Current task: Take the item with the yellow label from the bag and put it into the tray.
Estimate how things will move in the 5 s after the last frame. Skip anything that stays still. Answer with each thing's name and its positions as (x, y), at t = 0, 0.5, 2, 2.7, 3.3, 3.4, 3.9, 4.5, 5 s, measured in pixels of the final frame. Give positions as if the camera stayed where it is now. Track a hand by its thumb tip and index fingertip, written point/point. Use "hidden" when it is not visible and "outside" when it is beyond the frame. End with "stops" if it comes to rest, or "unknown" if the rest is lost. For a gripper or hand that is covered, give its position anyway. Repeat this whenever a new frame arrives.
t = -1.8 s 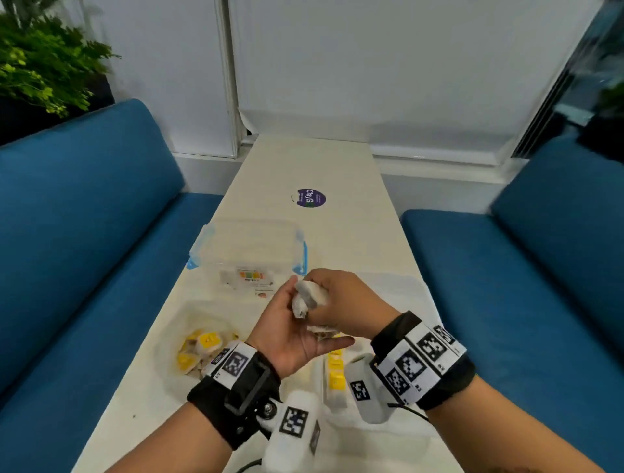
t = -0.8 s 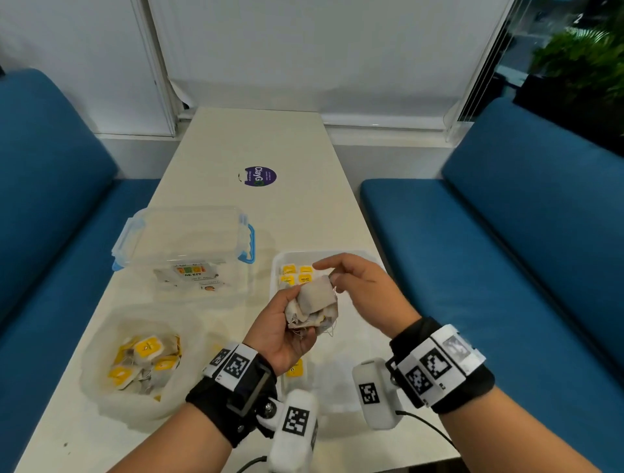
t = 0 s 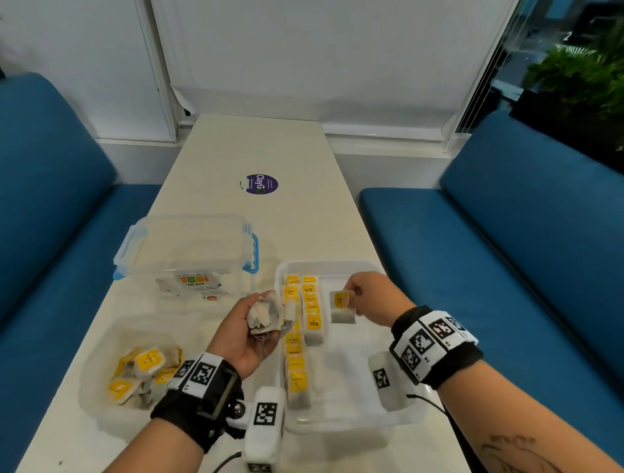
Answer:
bunch of tea bags: (266, 317) (255, 327) (272, 336) (263, 326) (271, 329) (270, 329) (271, 328) (270, 330) (289, 337)
yellow-label tea bag: (342, 305) (315, 338) hidden hidden (313, 333) stops
yellow-label tea bag: hidden hidden (302, 337) (322, 338) (321, 355) (319, 356) (324, 341) (321, 299) (319, 317)
left hand: (263, 293)/(277, 292) (251, 301)/(265, 299) (290, 325)/(279, 316) (275, 307)/(277, 308) (285, 317)/(285, 314) (285, 316)/(286, 313) (281, 317)/(284, 316) (281, 319)/(284, 317) (308, 325)/(302, 319)
right hand: (350, 294)/(345, 297) (328, 332)/(324, 327) (306, 341)/(304, 322) (330, 337)/(328, 333) (317, 340)/(311, 340) (308, 345)/(311, 343) (317, 332)/(310, 329) (329, 289)/(333, 295) (322, 304)/(319, 300)

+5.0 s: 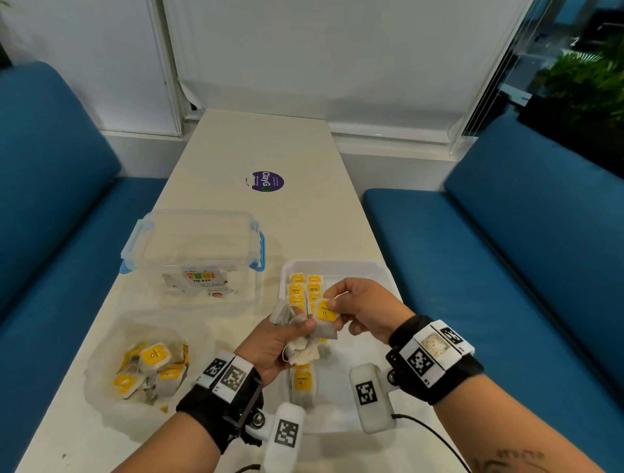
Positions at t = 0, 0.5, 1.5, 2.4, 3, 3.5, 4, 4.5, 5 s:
bunch of tea bags: (296, 336) (275, 333) (280, 338) (291, 343) (290, 347) (278, 339) (272, 344) (283, 342) (291, 335)
yellow-label tea bag: (327, 317) (334, 342) (320, 350) stops
yellow-label tea bag: hidden hidden hidden (295, 340) (315, 334) (330, 360) (324, 373) (321, 363) (321, 363)
left hand: (315, 325)/(309, 319) (291, 312)/(282, 320) (284, 303)/(294, 318) (278, 305)/(299, 315) (285, 312)/(296, 319) (272, 308)/(281, 313) (266, 313)/(276, 318) (279, 309)/(288, 316) (290, 301)/(299, 307)
right hand: (330, 304)/(327, 300) (332, 327)/(331, 331) (318, 320)/(330, 320) (287, 339)/(305, 339) (332, 301)/(308, 306) (334, 337)/(335, 341) (335, 360)/(338, 361) (323, 348)/(341, 346) (314, 339)/(298, 332)

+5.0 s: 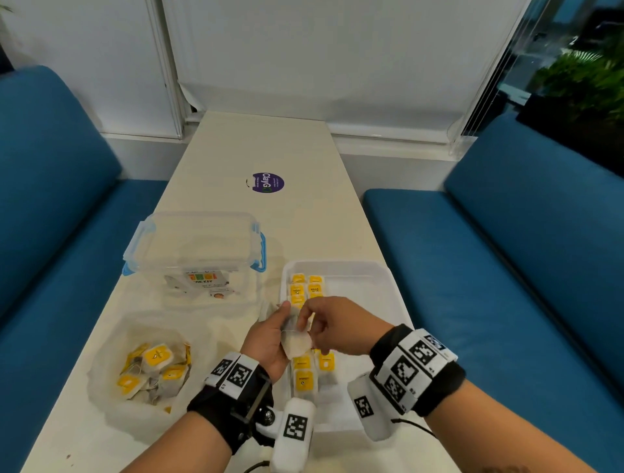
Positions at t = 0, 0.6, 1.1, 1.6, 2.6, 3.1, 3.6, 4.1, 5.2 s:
bunch of tea bags: (293, 335) (277, 325) (278, 326) (277, 326) (274, 331) (263, 330) (264, 330) (265, 335) (275, 338)
yellow-label tea bag: (327, 367) (327, 367) (327, 367) (333, 337) (320, 349) stops
yellow-label tea bag: (298, 342) (324, 326) (326, 381) (336, 395) (334, 397) (343, 392) (355, 376) (327, 370) (325, 359)
yellow-label tea bag: hidden hidden hidden hidden (295, 313) (284, 313) (284, 312) (285, 317) (337, 384)
left hand: (291, 302)/(300, 307) (274, 301)/(278, 306) (275, 301)/(278, 306) (277, 305)/(280, 308) (289, 316)/(275, 312) (278, 313)/(264, 311) (280, 313)/(266, 310) (282, 317)/(270, 314) (279, 301)/(280, 314)
right hand: (316, 339)/(299, 332) (324, 314)/(329, 317) (335, 370)/(334, 374) (337, 332)/(338, 337) (346, 403)/(353, 382) (354, 383)/(363, 377) (356, 365)/(363, 365) (324, 358)/(312, 349) (341, 368)/(341, 369)

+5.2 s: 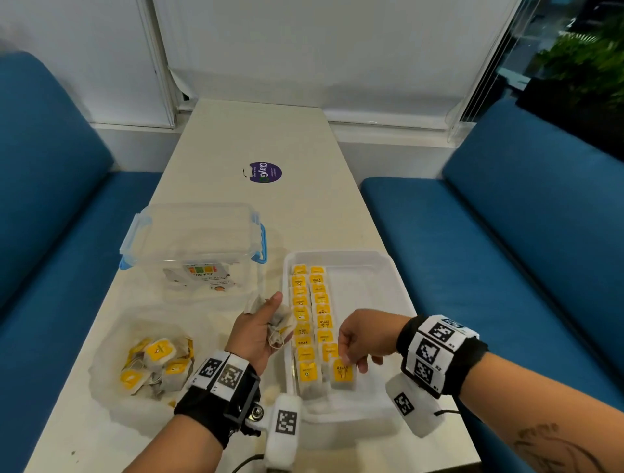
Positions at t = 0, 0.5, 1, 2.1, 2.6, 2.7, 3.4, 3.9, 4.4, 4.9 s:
bunch of tea bags: (279, 330) (282, 336) (299, 329) (311, 319) (310, 323) (309, 322) (302, 321) (308, 319) (304, 309) hidden
yellow-label tea bag: hidden hidden hidden (330, 305) (327, 307) (327, 306) (344, 261) (333, 276) (335, 269) (335, 269)
yellow-label tea bag: hidden hidden hidden hidden hidden hidden (309, 324) (316, 324) (316, 311) (343, 284)
left hand: (282, 292)/(283, 306) (280, 302)/(287, 317) (290, 298)/(305, 309) (319, 294)/(323, 296) (327, 300)/(326, 299) (329, 300)/(326, 300) (299, 296)/(312, 295) (304, 304)/(316, 295) (300, 297)/(309, 284) (307, 291)/(315, 289)
right hand: (346, 359)/(347, 360) (331, 358)/(340, 361) (330, 283)/(332, 287) (341, 288)/(342, 284) (327, 304)/(332, 293) (325, 302)/(329, 295) (355, 255)/(348, 257) (343, 270)/(339, 271) (335, 265)/(341, 271) (343, 285)/(349, 282)

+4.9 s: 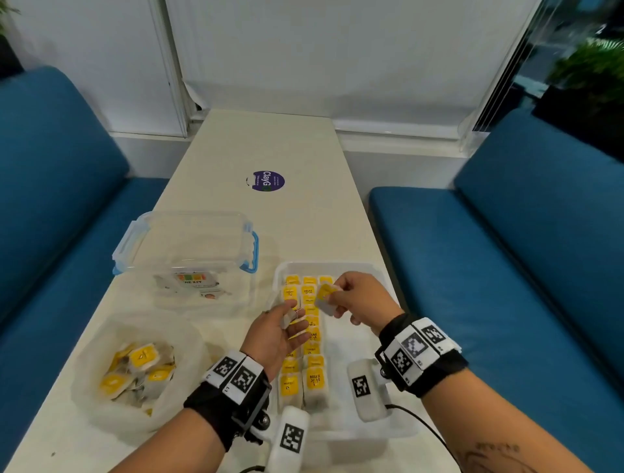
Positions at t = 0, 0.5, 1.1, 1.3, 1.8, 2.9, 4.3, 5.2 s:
yellow-label tea bag: (328, 297) (344, 275) (328, 296) (329, 298) hidden hidden (324, 291) (324, 291)
yellow-label tea bag: (290, 317) (289, 336) (289, 335) (295, 336) (305, 304) (327, 295) (330, 306) (307, 312)
tangled bunch of yellow-label tea bags: hidden hidden hidden hidden hidden (143, 367) (143, 367) (121, 379)
left hand: (291, 303)/(299, 302) (293, 322)/(300, 315) (299, 327)/(298, 322) (300, 321)/(296, 320) (299, 296)/(296, 296) (282, 326)/(292, 304) (282, 348)/(288, 318) (93, 385)/(105, 342)
right hand: (329, 298)/(334, 296) (348, 273)/(347, 273) (333, 292)/(334, 292) (331, 293)/(336, 294) (304, 311)/(313, 300) (334, 286)/(338, 292) (328, 290)/(341, 284) (116, 394)/(112, 353)

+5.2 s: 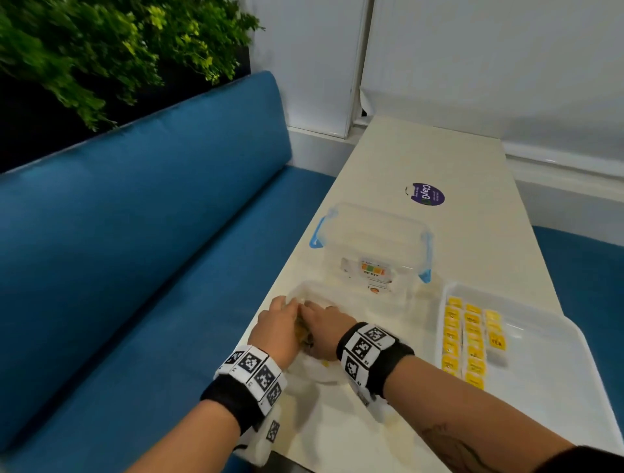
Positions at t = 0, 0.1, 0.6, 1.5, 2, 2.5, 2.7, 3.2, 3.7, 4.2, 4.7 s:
tangled bunch of yellow-label tea bags: (304, 334) (300, 330) (304, 334) (432, 269) (474, 319) (482, 341) (488, 341) (489, 343) (477, 347) (466, 326) (464, 330)
yellow-label tea bag: hidden hidden hidden hidden hidden hidden hidden (491, 319) (510, 311) (554, 291) (536, 329)
left hand: (291, 330)/(299, 300) (286, 326)/(294, 290) (284, 332)/(295, 293) (375, 263)/(409, 271) (416, 280)/(484, 294) (487, 309)/(512, 326) (504, 314)/(512, 323) (490, 313)/(501, 321) (478, 313)/(497, 325) (481, 312)/(473, 307) (476, 319)/(470, 314)
right hand: (300, 345)/(298, 310) (299, 341)/(299, 315) (314, 335)/(302, 325) (433, 264)/(434, 240) (479, 309)/(470, 287) (486, 340)/(476, 309) (495, 344)/(482, 301) (492, 315)/(493, 316) (509, 301)/(519, 305) (569, 296)/(552, 276) (536, 328)/(548, 333)

